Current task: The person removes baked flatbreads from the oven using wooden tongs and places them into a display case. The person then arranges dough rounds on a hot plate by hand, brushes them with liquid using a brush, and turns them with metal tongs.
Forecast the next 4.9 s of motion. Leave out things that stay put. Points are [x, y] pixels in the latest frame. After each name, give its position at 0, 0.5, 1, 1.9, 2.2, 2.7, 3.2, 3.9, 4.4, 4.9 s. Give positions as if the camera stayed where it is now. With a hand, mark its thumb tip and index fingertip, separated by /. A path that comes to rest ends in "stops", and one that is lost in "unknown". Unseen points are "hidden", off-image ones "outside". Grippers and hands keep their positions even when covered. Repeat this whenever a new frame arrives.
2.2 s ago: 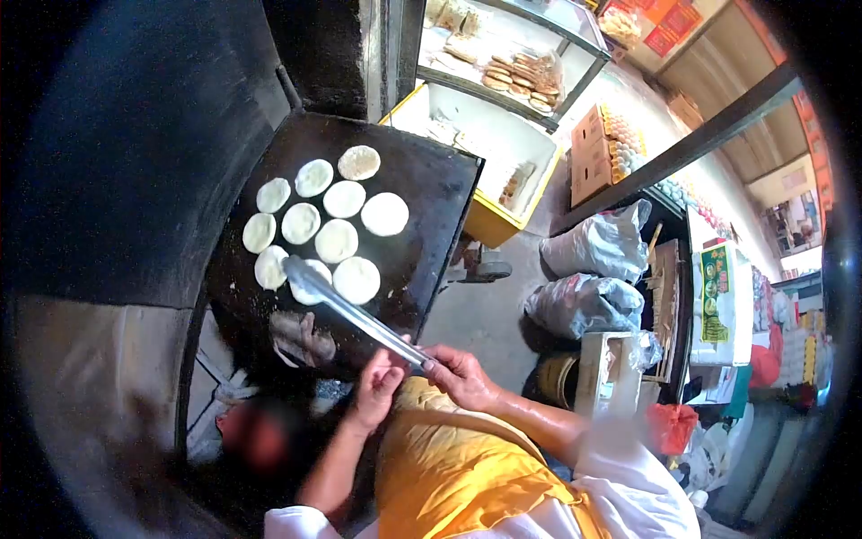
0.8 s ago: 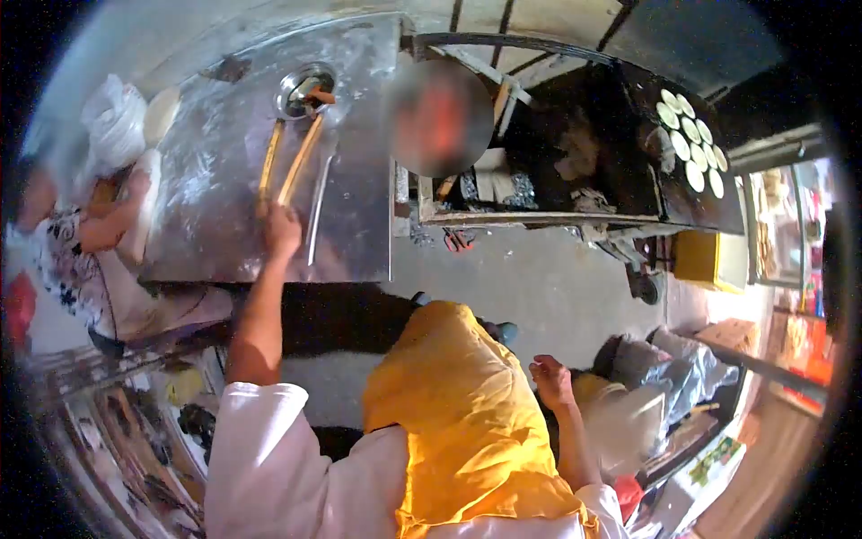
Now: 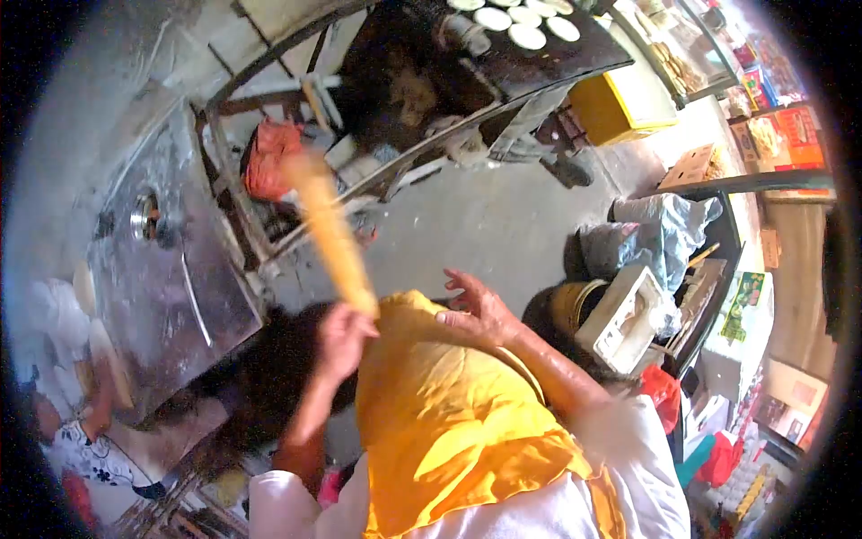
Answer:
wooden tongs: [334, 240] [596, 196] [548, 129] [493, 64] [490, 40] [518, 59] [630, 89] [592, 24] [573, 15] [584, 32]
black sliding hot plate: [525, 38] [525, 38] [525, 38] [498, 32] [476, 22] [418, 52] [391, 54] stops
grey rag: [462, 35] [462, 35] [463, 34] [422, 53] hidden hidden hidden hidden hidden hidden
left hand: [363, 315]/[368, 311] [522, 199]/[524, 196] [484, 29]/[483, 13] [450, 38]/[444, 38] [428, 28]/[419, 28] [338, 71]/[336, 72] [453, 268]/[446, 272] [486, 223]/[489, 232] [510, 231]/[505, 231] [501, 227]/[503, 230]
right hand: [445, 317]/[452, 273] [586, 230]/[581, 229] [544, 157]/[554, 159] [487, 77]/[504, 91] [498, 62]/[513, 69] [542, 83]/[544, 92] [641, 117]/[640, 110] [606, 35]/[609, 34] [589, 25]/[595, 24] [600, 43]/[606, 44]

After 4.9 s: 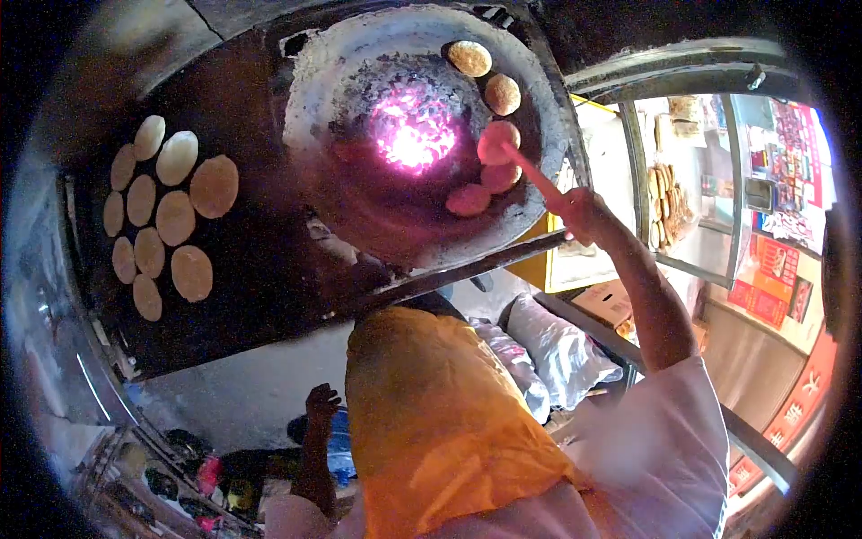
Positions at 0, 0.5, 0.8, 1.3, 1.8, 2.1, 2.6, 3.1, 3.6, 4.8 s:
wooden tongs: [536, 179] [538, 172] [544, 172] [529, 184] [633, 233] [683, 215] [681, 198] [581, 230] [524, 184] [680, 211]
round baked flatbread: [498, 143] [496, 163] [495, 162] [501, 157] [594, 156] [667, 164] hidden hidden hidden hidden
round baked flatbread: [501, 175] [501, 175] [501, 175] [498, 174] [593, 170] [670, 171] hidden hidden hidden hidden
round baked flatbread: [467, 199] [467, 199] [467, 199] [467, 199] [467, 199] [467, 199] [467, 199] [467, 199] [467, 199] [676, 161]
left hand: [321, 388]/[326, 383] [322, 385]/[327, 381] [327, 386]/[332, 381] [328, 379]/[331, 376] [367, 338]/[375, 339] [451, 352]/[445, 352] [497, 355]/[487, 356] [413, 359]/[410, 353] [402, 400]/[392, 393] [485, 339]/[473, 338]
right hand: [547, 216]/[560, 212] [559, 195]/[583, 208] [562, 174]/[584, 188] [550, 209]/[562, 221] [644, 260]/[625, 265] [684, 223]/[673, 223] [691, 193]/[680, 190] [612, 272]/[601, 254] [542, 189]/[560, 190] [681, 220]/[671, 220]

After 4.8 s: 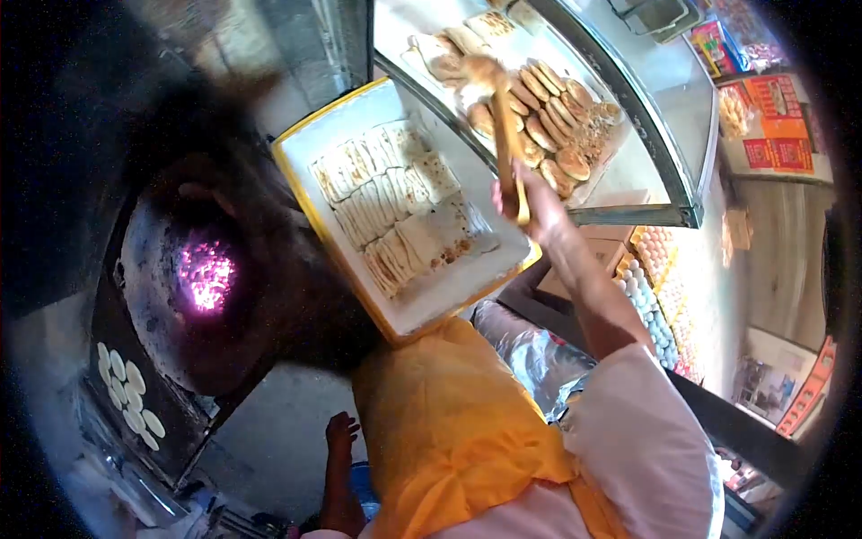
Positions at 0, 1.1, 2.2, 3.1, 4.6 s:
wooden tongs: [508, 148] [231, 259] [346, 203] [502, 98] [287, 303]
round baked flatbread: hidden [201, 220] [290, 150] [480, 114] hidden
round baked flatbread: [196, 192] [196, 192] [196, 192] [196, 192] [207, 291]
left hand: [343, 416]/[344, 414] [298, 442]/[302, 439] [324, 422]/[328, 423] [359, 420]/[360, 422] [183, 325]/[198, 301]
right hand: [516, 161]/[500, 173] [262, 287]/[277, 263] [378, 227]/[373, 230] [500, 103]/[487, 113] [335, 338]/[333, 317]

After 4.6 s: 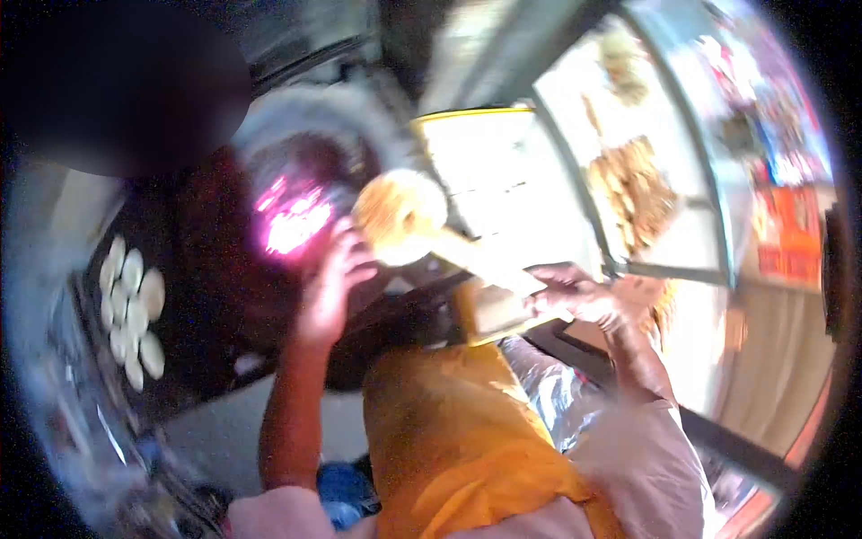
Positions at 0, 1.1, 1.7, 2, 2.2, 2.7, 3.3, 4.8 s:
wooden tongs: [478, 260] [669, 180] [582, 258] [527, 390] [489, 445] [465, 480] [417, 522] [396, 504]
round baked flatbread: [399, 216] [701, 174] [705, 215] [705, 215] hidden hidden hidden hidden
left hand: [339, 242]/[352, 226] [564, 284]/[553, 284] [400, 368]/[395, 369] [331, 384]/[332, 383] [309, 394]/[310, 392] [340, 422]/[341, 408] [310, 445]/[310, 440] [240, 404]/[242, 399]
right hand: [538, 299]/[518, 285] [647, 187]/[640, 185] [585, 303]/[574, 288] [516, 415]/[505, 416] [479, 461]/[470, 467] [450, 502]/[450, 498] [408, 538]/[408, 532] [386, 520]/[389, 521]

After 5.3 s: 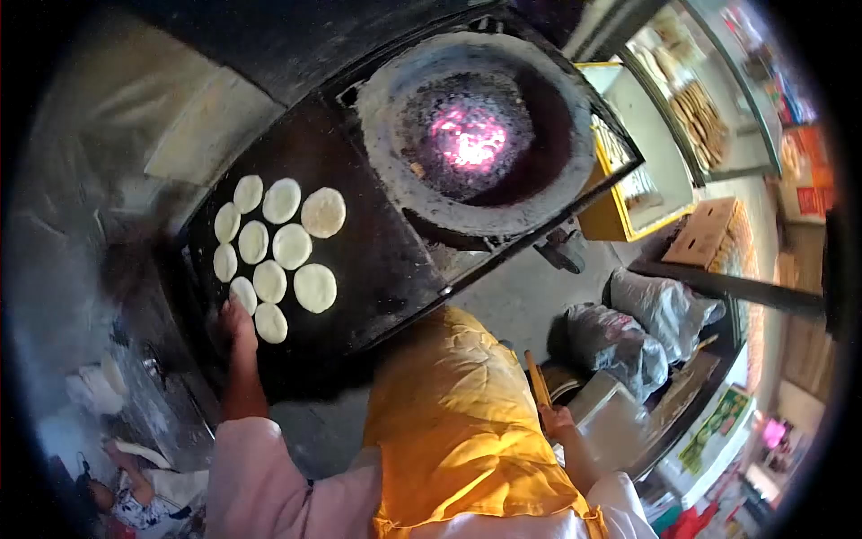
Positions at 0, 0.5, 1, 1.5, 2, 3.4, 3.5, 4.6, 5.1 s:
wooden tongs: [539, 384] [558, 358] [571, 344] [577, 321] [590, 322] [525, 402] [484, 435] [257, 436] [254, 444]
black sliding hot plate: [307, 249] [296, 251] [316, 242] [415, 175] [502, 138] [477, 119] stops
grey rag: [226, 315] [219, 327] [228, 315] [288, 259] [390, 190] stops
left hand: [231, 293]/[237, 295] [207, 324]/[206, 338] [215, 307]/[230, 305] [276, 240]/[297, 240] [381, 166]/[398, 172] [495, 446]/[506, 415] [488, 486]/[498, 451] [268, 460]/[255, 443] [265, 466]/[251, 451]
right hand: [543, 404]/[545, 412] [571, 385]/[572, 392] [579, 372]/[582, 384] [582, 348]/[582, 363] [592, 354]/[588, 360] [514, 457]/[528, 417] [479, 479]/[497, 442] [385, 478]/[383, 465] [373, 472]/[370, 459]

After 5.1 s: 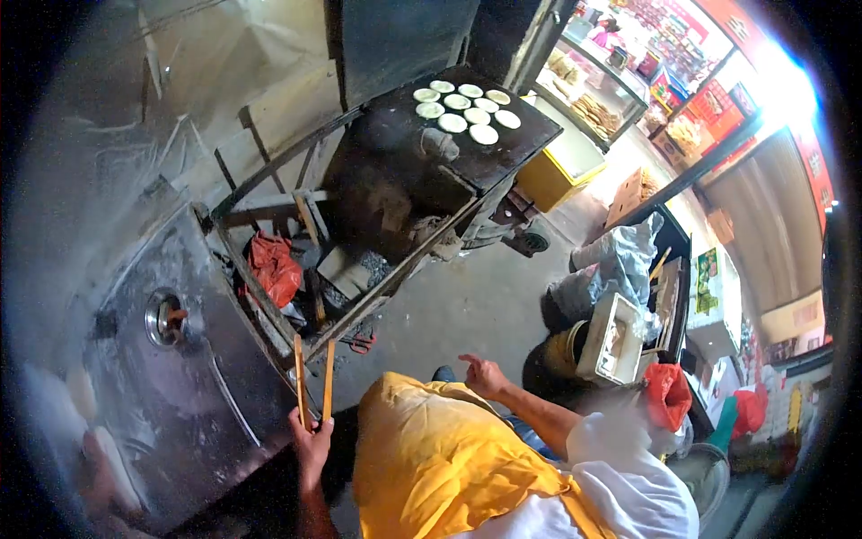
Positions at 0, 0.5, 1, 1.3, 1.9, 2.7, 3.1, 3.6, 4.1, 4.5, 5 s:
metal tongs: [233, 398] [233, 398] [233, 398] [211, 410] [288, 381] [621, 205] [595, 274] [602, 278] [621, 253] [618, 267] [617, 257]
wooden tongs: [315, 388] [286, 376] [249, 366] [249, 366] [249, 366] [249, 366] hidden hidden hidden hidden hidden
left hand: [330, 423]/[307, 409] [306, 410]/[269, 400] [242, 405]/[229, 401] [224, 420]/[218, 420] [320, 373]/[322, 375] [617, 229]/[611, 235] [493, 255]/[482, 257] [476, 262]/[469, 268] [520, 258]/[515, 261] [511, 256]/[506, 260] [528, 248]/[522, 250]
right hand: [471, 375]/[463, 361] [498, 387]/[498, 372] [479, 385]/[481, 375] [477, 387]/[482, 377] [521, 337]/[517, 328] [619, 262]/[610, 258] [589, 304]/[588, 306] [599, 312]/[598, 314] [620, 280]/[620, 284] [618, 289]/[615, 294] [618, 284]/[617, 287]

